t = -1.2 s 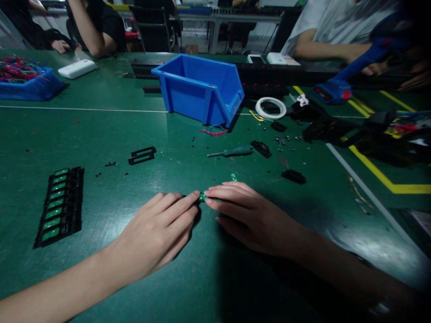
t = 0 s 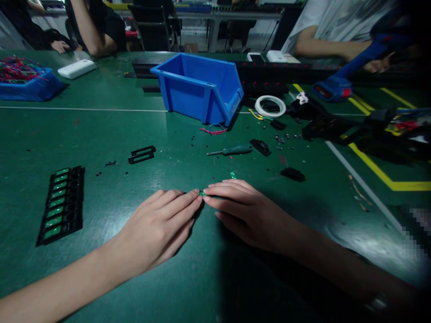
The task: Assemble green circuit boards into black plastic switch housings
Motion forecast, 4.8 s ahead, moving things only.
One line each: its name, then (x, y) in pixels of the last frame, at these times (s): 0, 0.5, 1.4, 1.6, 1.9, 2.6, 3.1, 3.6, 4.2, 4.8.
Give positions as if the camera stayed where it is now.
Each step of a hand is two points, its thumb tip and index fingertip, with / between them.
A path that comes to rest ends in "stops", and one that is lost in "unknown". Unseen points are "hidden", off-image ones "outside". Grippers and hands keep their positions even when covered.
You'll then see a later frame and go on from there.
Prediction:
small green circuit board: (202, 193) (203, 194) (203, 194) (203, 194) (203, 194) (202, 194) (202, 197) (210, 201) (207, 211) (206, 217)
black plastic switch housing: hidden hidden hidden hidden hidden (202, 196) (202, 198) (210, 205) (208, 213) (207, 218)
left hand: (190, 223)/(206, 200) (187, 221)/(206, 201) (186, 221)/(206, 201) (186, 221)/(206, 201) (186, 221)/(206, 201) (185, 220)/(204, 201) (187, 226)/(206, 205) (191, 237)/(211, 225) (198, 223)/(209, 202) (199, 224)/(205, 213)
right hand: (223, 215)/(203, 204) (224, 212)/(204, 205) (223, 214)/(204, 204) (223, 213)/(204, 204) (224, 214)/(205, 205) (224, 214)/(205, 204) (223, 215)/(207, 206) (223, 215)/(208, 203) (216, 224)/(203, 202) (218, 229)/(206, 206)

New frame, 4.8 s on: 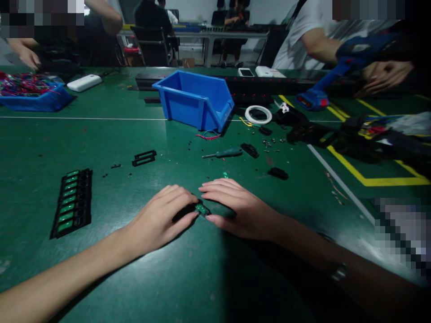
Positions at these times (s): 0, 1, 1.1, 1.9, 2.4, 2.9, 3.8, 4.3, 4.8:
right hand: (211, 219)/(201, 200) (216, 220)/(208, 210) (216, 220)/(208, 209) (217, 219)/(211, 207) (219, 221)/(211, 208) (219, 220)/(210, 208) (219, 222)/(211, 210) (218, 221)/(210, 208) (219, 223)/(211, 212)

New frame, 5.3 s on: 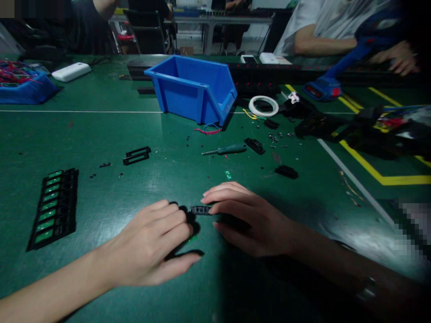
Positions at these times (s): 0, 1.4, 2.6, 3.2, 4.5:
small green circuit board: (192, 239) (193, 233) (198, 232) (191, 228) (194, 227)
left hand: (192, 255)/(192, 239) (188, 238)/(194, 235) (186, 242)/(199, 232) (184, 237)/(192, 227) (189, 235)/(193, 224)
right hand: (221, 230)/(212, 218) (216, 217)/(206, 213) (207, 244)/(203, 229) (209, 247)/(196, 234) (211, 235)/(205, 221)

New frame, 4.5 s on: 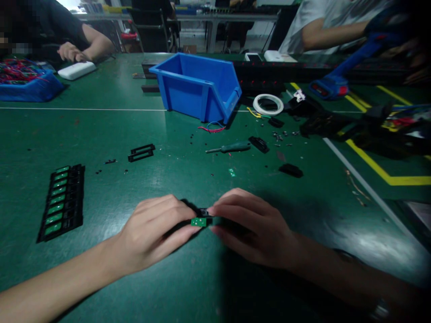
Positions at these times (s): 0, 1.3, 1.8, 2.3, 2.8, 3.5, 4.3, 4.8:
small green circuit board: (199, 222) (204, 213) stops
left hand: (193, 230)/(198, 219) (194, 221)/(202, 208) (192, 221)/(203, 208) (192, 220)/(203, 208) (192, 220)/(202, 208) (189, 224)/(200, 215) stops
right hand: (216, 230)/(210, 216) (215, 221)/(211, 216) (215, 220)/(211, 215) (214, 219)/(210, 215) (214, 219)/(210, 214) (218, 222)/(213, 218) stops

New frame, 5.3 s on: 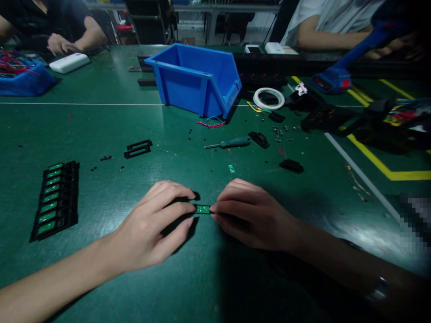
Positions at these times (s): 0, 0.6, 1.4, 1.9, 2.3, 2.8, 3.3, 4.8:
left hand: (187, 221)/(200, 213) (187, 220)/(201, 212) (187, 220)/(199, 212) (187, 217)/(198, 210) (188, 223)/(198, 215) (186, 228)/(202, 219) (188, 232)/(207, 220) (183, 224)/(198, 215)

